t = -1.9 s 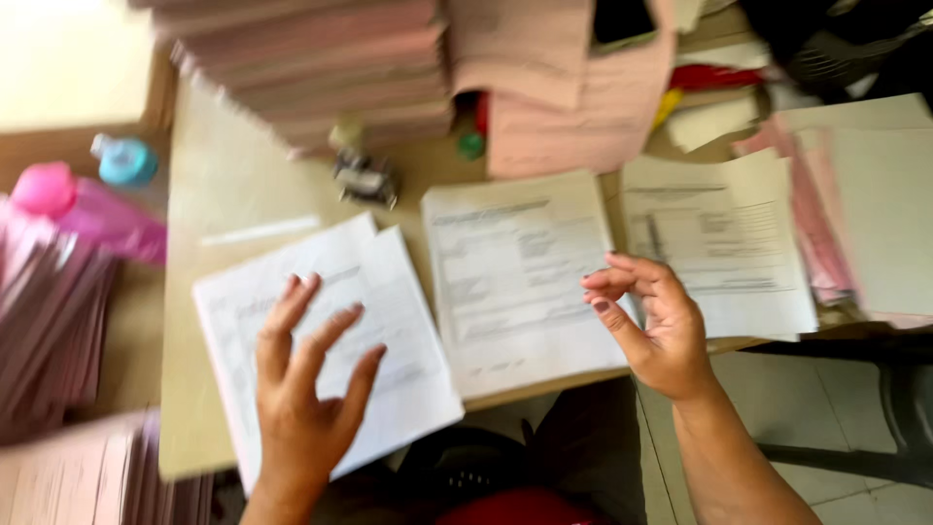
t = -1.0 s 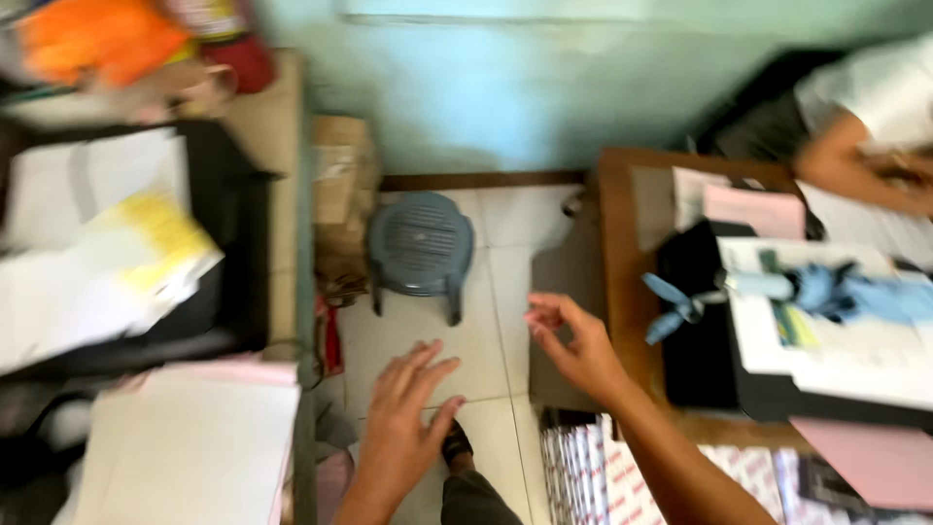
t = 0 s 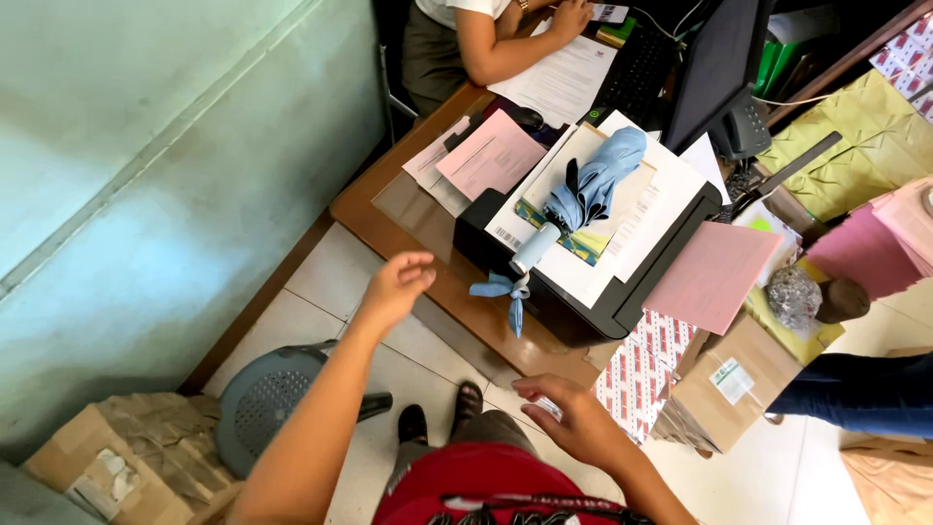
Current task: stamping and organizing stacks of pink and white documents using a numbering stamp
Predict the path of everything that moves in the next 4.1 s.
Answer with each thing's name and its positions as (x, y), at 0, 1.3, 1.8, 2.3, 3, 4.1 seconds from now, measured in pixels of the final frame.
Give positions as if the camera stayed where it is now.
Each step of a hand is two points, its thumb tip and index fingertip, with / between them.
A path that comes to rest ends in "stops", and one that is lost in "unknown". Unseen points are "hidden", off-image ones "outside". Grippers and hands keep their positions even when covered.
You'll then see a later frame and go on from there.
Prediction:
bunch of salmon-pink forms: (491, 156) (501, 128) (506, 131) (504, 122) stops
left hand: (430, 271)/(432, 261) (489, 180)/(492, 167) (497, 189)/(505, 177) (492, 165)/(493, 160) (491, 171)/(484, 142) (478, 152)/(472, 121)
right hand: (521, 404)/(513, 388) (485, 273)/(487, 262) (493, 282)/(494, 274) (493, 294)/(495, 290) (491, 318)/(495, 308) (498, 327)/(501, 320)

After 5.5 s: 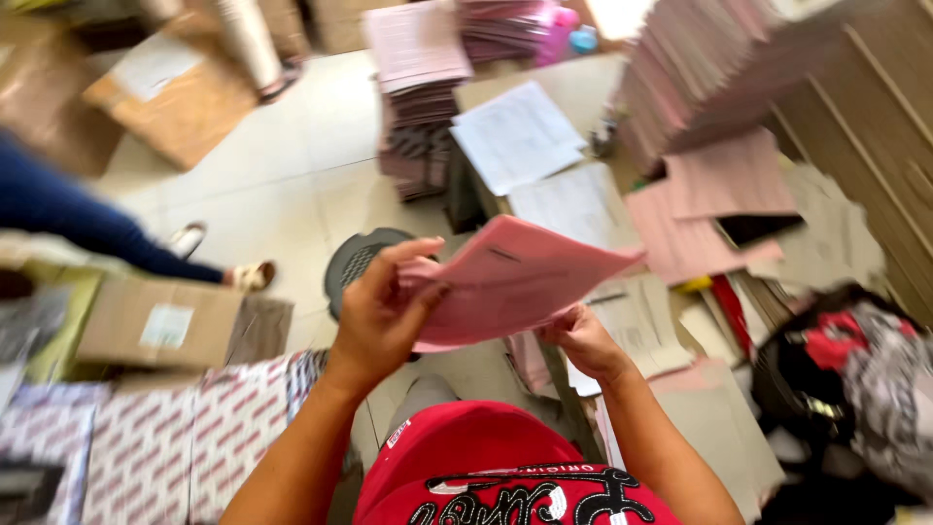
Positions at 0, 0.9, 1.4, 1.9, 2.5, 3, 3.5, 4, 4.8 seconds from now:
bunch of salmon-pink forms: (513, 281) (561, 197) (563, 187) (608, 265) (585, 313) (585, 313) (578, 303) (570, 293) (573, 294)
left hand: (447, 295)/(445, 248) (540, 162)/(537, 150) (540, 167)/(542, 156) (487, 171)/(487, 155) (407, 185)/(402, 162) (455, 154)/(468, 140) (460, 150)/(473, 135) (457, 161)/(472, 145) (461, 213)/(489, 194)
right hand: (534, 338)/(525, 307) (570, 223)/(587, 214) (571, 224)/(587, 220) (626, 284)/(634, 281) (604, 333)/(630, 334) (604, 340)/(630, 344) unknown

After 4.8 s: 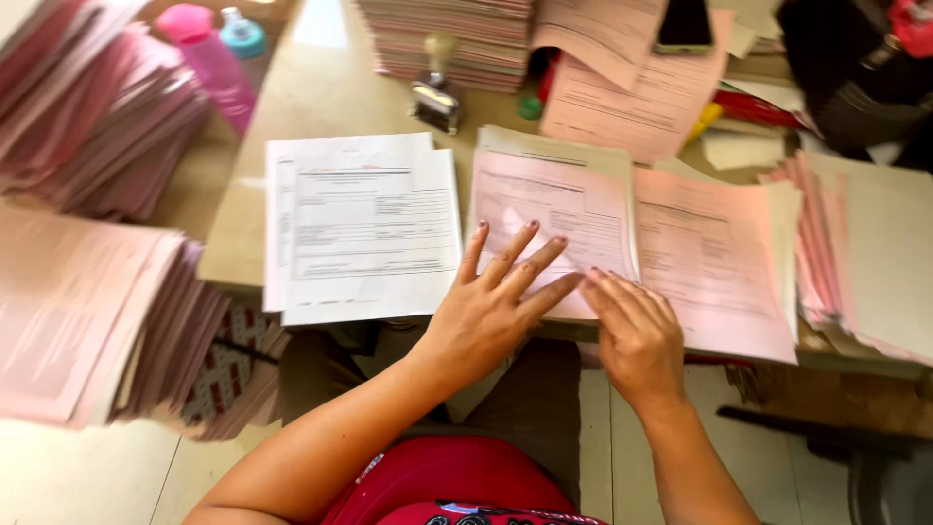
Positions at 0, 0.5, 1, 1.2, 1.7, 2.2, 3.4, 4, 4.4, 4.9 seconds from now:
metal numbering stamp with cream handle: (434, 93) (434, 93) (406, 86) (329, 137) (296, 176) (298, 178) (460, 93) stops
single pale pink form: (551, 226) (391, 249) (382, 254) (382, 254) (382, 254) (382, 254) (330, 205) (275, 146) (353, 229) hidden
single white form: hidden hidden hidden hidden hidden hidden hidden (417, 155) (368, 136) (362, 222)
left hand: (535, 340)/(579, 280) (360, 313)/(366, 307) (361, 325)/(360, 301) (363, 317)/(360, 311) (360, 316)/(357, 314) (357, 316)/(357, 313) (267, 268)/(282, 250) (215, 236)/(222, 200) (351, 309)/(350, 272) (263, 330)/(251, 324)
right hand: (609, 302)/(582, 283) (432, 142)/(436, 93) (392, 53)/(403, 49) (318, 93)/(322, 90) (273, 140)/(288, 140) (274, 144)/(289, 144) (425, 92)/(451, 28) (468, 206)/(458, 216) (407, 203)/(384, 179) (358, 145)/(359, 127)

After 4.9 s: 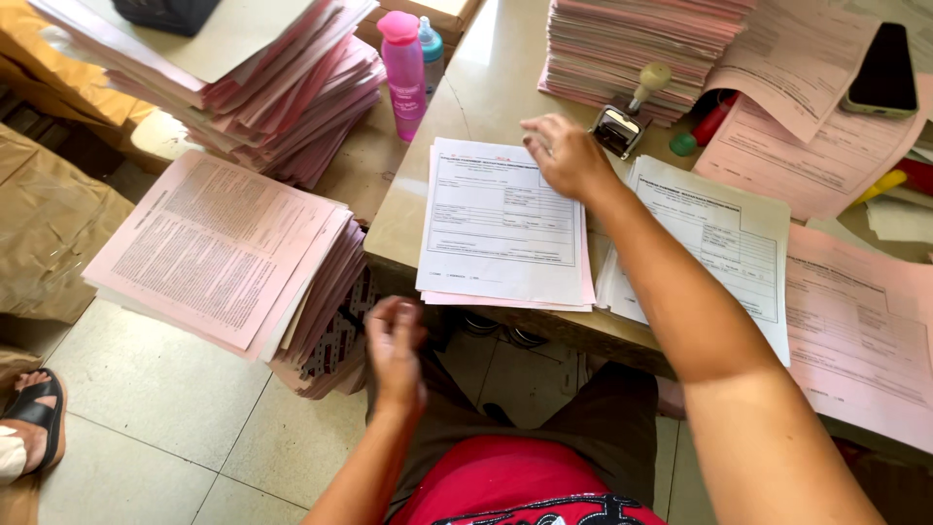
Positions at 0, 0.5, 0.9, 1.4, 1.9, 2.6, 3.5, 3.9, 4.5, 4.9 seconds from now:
single white form: (503, 223) (467, 264) (489, 166) (463, 134) hidden hidden hidden hidden hidden hidden
stack of white and pink forms with cardboard backing: (506, 229) (452, 275) (484, 173) (463, 137) (487, 222) (306, 185) (220, 246) stops
left hand: (411, 305)/(397, 298) (407, 264)/(401, 269) (418, 181)/(411, 163) (407, 171)/(400, 172) (472, 305)/(456, 232) (265, 257)/(247, 237) unknown
right hand: (520, 152)/(520, 136) (494, 218)/(516, 202) (536, 160)/(537, 115) (500, 152)/(551, 131) (525, 246)/(533, 227) (519, 235)/(537, 176) (683, 319)/(721, 263) outside outside outside

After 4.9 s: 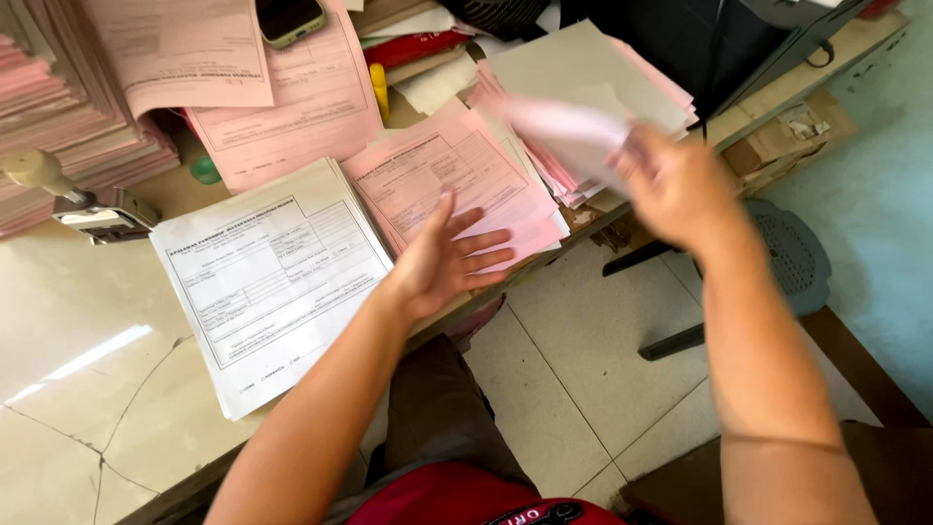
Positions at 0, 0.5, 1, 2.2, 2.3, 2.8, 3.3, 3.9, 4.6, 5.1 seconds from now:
stack of pink and white forms with blank white back: (569, 134) (508, 195) outside (53, 421) (55, 417) (28, 430) outside outside outside outside
left hand: (449, 198)/(482, 210) (461, 216)/(448, 197) outside (2, 477)/outside (5, 464)/outside outside outside outside outside outside
right hand: (621, 159)/(614, 158) (561, 258)/(589, 174) (195, 285)/(180, 271) (143, 363)/(138, 284) (144, 364)/(148, 300) (95, 425)/(71, 336) (44, 358)/(23, 249) (71, 374)/(32, 331) (98, 410)/(57, 373) (130, 371)/(115, 298)

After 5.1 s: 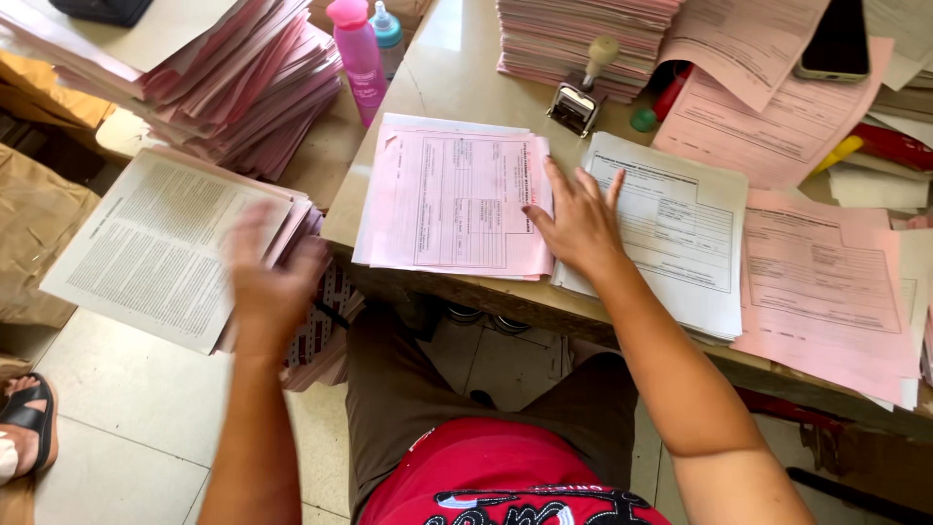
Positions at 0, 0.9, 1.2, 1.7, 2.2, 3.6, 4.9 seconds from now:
metal numbering stamp with cream handle: (579, 98) (579, 98) (579, 98) (578, 97) (536, 79) (471, 216) (466, 218)
thin bunch of pale pink and white forms: (459, 201) (466, 181) (485, 163) (433, 163) (445, 201) (435, 191) (435, 191)
left hand: (299, 237)/(242, 204) (460, 169)/(444, 105) (445, 162)/(452, 113) (390, 175)/(374, 163) (433, 168)/(402, 134) (433, 171)/(479, 172) (431, 172)/(473, 174)
right hand: (523, 206)/(549, 158) (530, 188)/(526, 149) (540, 196)/(538, 158) (592, 71)/(620, 15) (549, 87)/(569, 58) (556, 166)/(552, 162) (759, 208)/(772, 200)

